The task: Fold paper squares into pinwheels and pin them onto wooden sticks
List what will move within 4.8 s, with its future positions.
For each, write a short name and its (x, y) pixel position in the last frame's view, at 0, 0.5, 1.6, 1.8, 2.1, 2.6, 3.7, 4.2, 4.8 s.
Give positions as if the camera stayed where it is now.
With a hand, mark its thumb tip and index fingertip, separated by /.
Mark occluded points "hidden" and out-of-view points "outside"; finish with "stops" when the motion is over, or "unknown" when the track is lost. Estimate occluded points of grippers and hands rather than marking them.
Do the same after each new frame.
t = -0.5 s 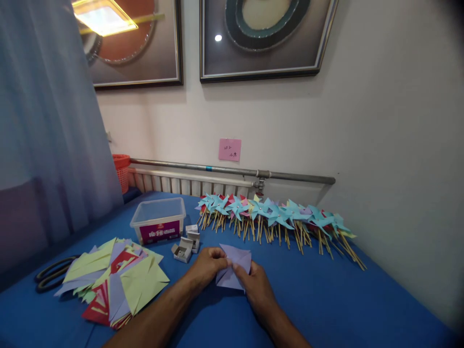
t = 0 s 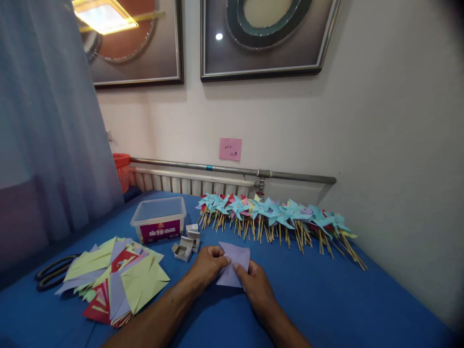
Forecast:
left hand: (233, 258)/(219, 260) (233, 253)/(220, 260) (233, 260)/(225, 263) (234, 262)/(225, 264) (233, 264)/(225, 265) stops
right hand: (231, 259)/(227, 260) (233, 256)/(230, 262) (240, 251)/(234, 255) (242, 250)/(236, 255) (235, 258)/(236, 258) (233, 260)/(236, 260) (231, 262)/(236, 259) (233, 260)/(238, 258) (236, 254)/(236, 258)

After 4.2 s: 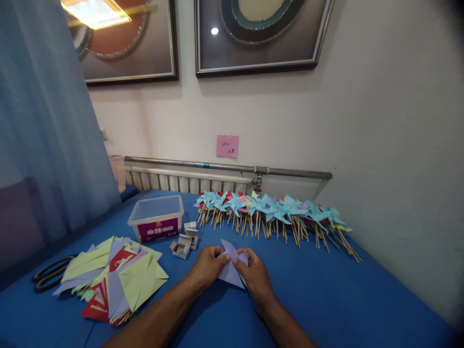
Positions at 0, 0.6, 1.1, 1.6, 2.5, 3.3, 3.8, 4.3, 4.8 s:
purple paper square pinwheel: (233, 264) (233, 264) (234, 264) (235, 263) (233, 265) (223, 255) (230, 262) stops
left hand: (234, 255)/(225, 261) (231, 254)/(226, 262) (232, 251)/(225, 262) (233, 255)/(234, 258) (236, 261)/(228, 261) (221, 251)/(214, 251) (230, 260)/(221, 260) stops
right hand: (231, 257)/(236, 254) (234, 251)/(234, 254) (230, 255)/(235, 255) (235, 254)/(237, 253) (232, 259)/(234, 256) (231, 254)/(228, 244) (229, 257)/(233, 249) stops

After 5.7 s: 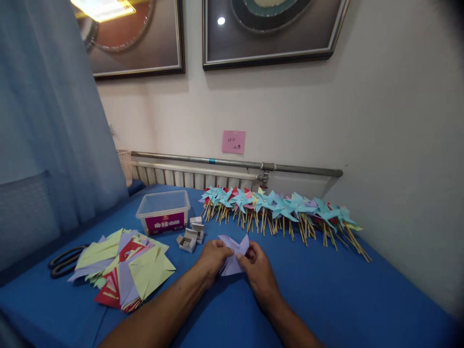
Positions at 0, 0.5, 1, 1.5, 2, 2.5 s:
purple paper square pinwheel: (234, 254) (228, 247) (232, 245) stops
left hand: (235, 251)/(228, 252) (229, 243)/(224, 242) (233, 247)/(227, 248) stops
right hand: (235, 251)/(239, 241) (232, 265)/(228, 255) (237, 252)/(236, 260) (237, 252)/(238, 262) (237, 253)/(238, 263) (240, 245)/(242, 244)

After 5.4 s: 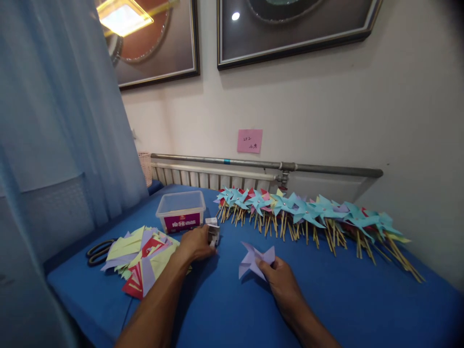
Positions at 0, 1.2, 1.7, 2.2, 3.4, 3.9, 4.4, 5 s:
left hand: (214, 250)/(209, 234) (205, 233)/(207, 234) (208, 235)/(212, 234) (212, 238)/(216, 240) (210, 242)/(210, 243) (211, 242)/(213, 243) (226, 259)/(224, 263) (232, 257)/(233, 259)

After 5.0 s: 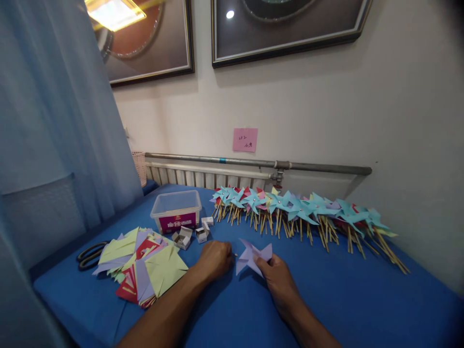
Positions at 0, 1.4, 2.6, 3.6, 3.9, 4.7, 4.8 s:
left hand: (228, 257)/(229, 258) (233, 249)/(234, 252) (248, 260)/(247, 262) stops

